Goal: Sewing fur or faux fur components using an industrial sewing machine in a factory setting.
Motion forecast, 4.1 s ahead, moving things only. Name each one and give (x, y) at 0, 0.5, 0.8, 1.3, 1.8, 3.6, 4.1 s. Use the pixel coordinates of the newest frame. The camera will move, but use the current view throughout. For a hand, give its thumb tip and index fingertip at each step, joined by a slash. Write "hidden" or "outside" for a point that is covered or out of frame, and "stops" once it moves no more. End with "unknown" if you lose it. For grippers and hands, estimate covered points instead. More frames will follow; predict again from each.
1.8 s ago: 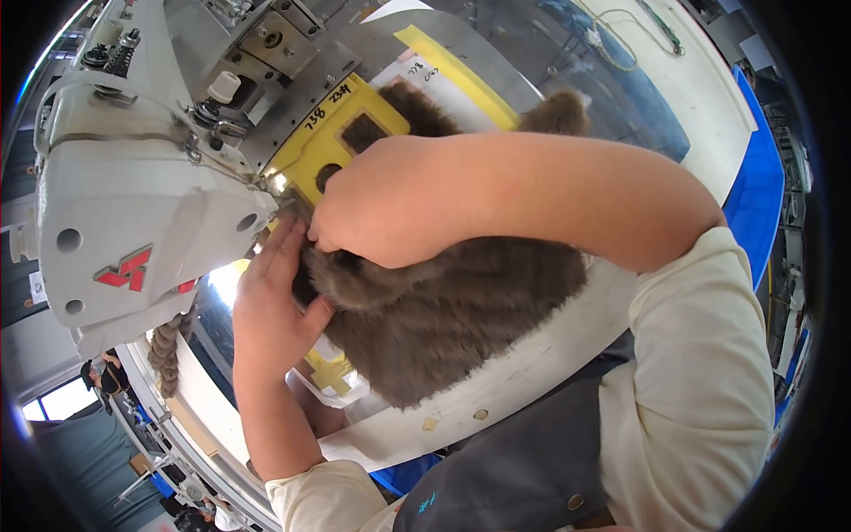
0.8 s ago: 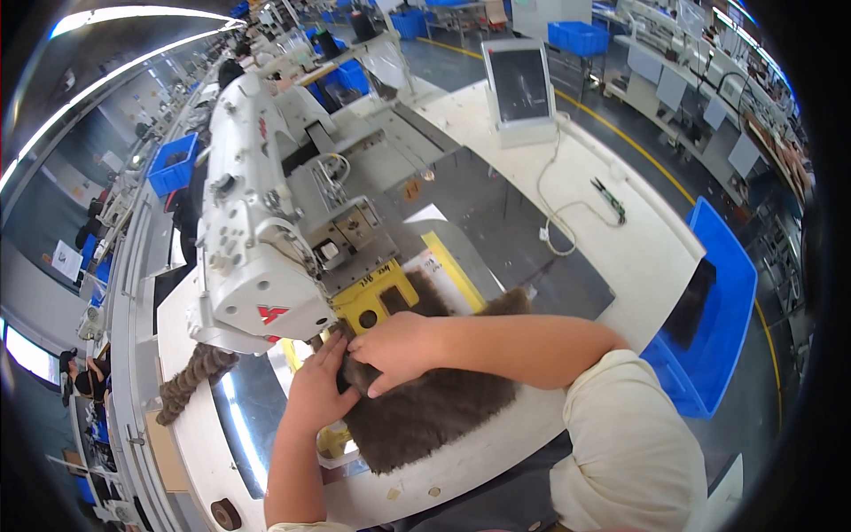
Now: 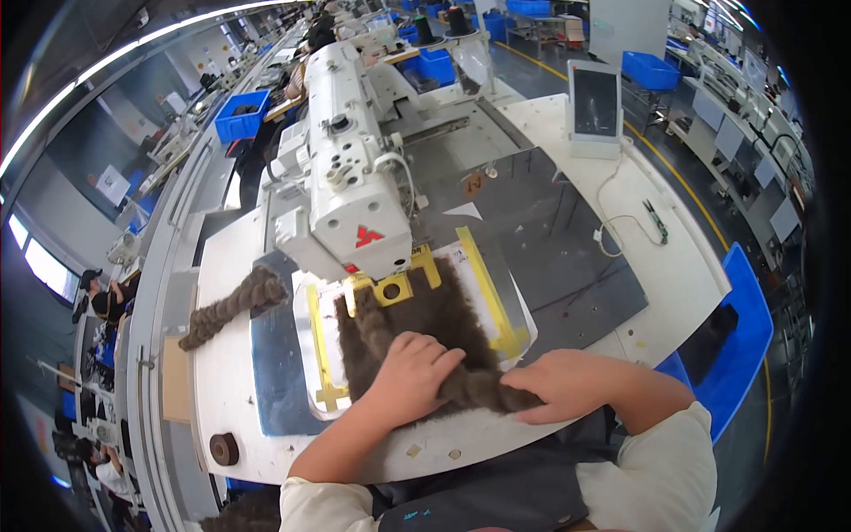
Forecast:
twisted brown fur strip: (445, 383) (313, 373) (313, 394) (346, 407) (361, 410) (388, 364) (380, 363)
left hand: (443, 391)/(460, 355) (289, 414)/(276, 397) (306, 435)/(283, 417) (381, 475)/(335, 462) (389, 486)/(378, 492) (448, 394)/(442, 384) (454, 375)/(438, 377)
right hand: (519, 421)/(514, 389) (487, 382)/(494, 380) (481, 378)/(498, 390) (335, 439)/(355, 462) (364, 432)/(369, 447) (464, 400)/(463, 368) (459, 354)/(472, 350)

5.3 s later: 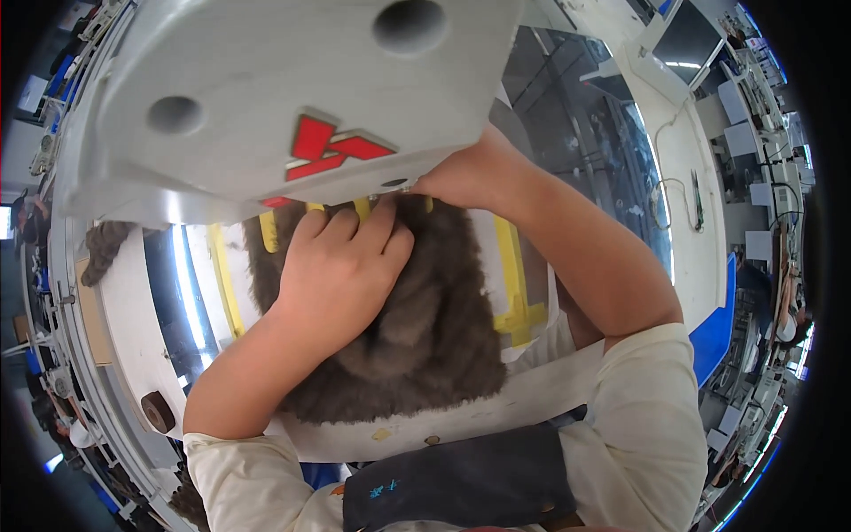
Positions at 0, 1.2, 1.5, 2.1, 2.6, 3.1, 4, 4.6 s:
twisted brown fur strip: (399, 343) (398, 343) (398, 344) (410, 338) (410, 340) (417, 339) (428, 333) (437, 323)
left hand: (379, 255)/(387, 236) (373, 238)/(378, 229) (372, 237)/(381, 225) (381, 243)/(387, 214) (377, 247)/(383, 218) (384, 251)/(395, 208) (389, 281)/(410, 237) (388, 276)/(410, 226)
right hand: (394, 179)/(411, 159) (400, 167)/(411, 155) (403, 168)/(412, 153) (448, 211)/(422, 201) (444, 207)/(417, 197) (451, 200)/(429, 193) (458, 199)/(432, 187) (460, 181)/(439, 175)

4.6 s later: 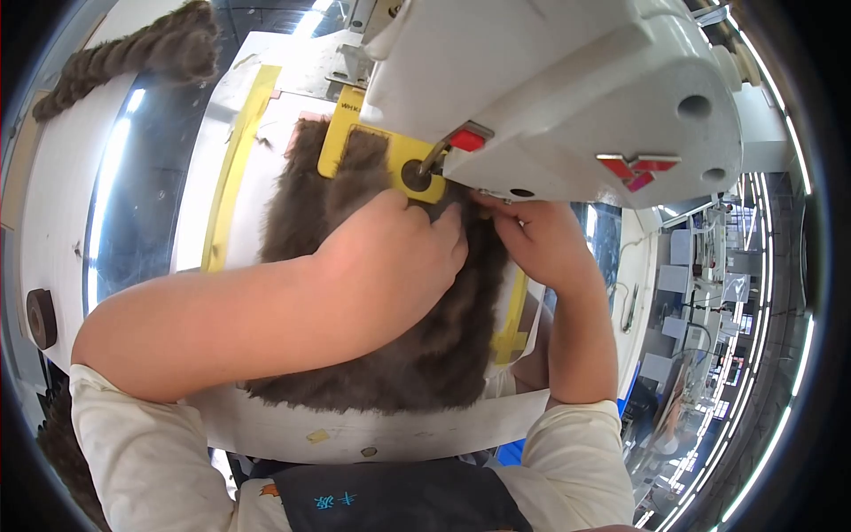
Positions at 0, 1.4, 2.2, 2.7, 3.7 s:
twisted brown fur strip: (428, 332) (395, 311) (374, 322) (383, 339) (354, 301)
square brown fur panel: (392, 326) (371, 299) (391, 297) (396, 302) (386, 320)
left hand: (404, 269)/(443, 232) (387, 238)/(410, 215) (363, 248)/(415, 216) (352, 297)/(416, 246) (336, 281)/(412, 220)
right hand: (500, 214)/(482, 200) (486, 235)/(460, 208) (467, 241)/(448, 214) (466, 261)/(449, 246) (445, 244)/(425, 224)

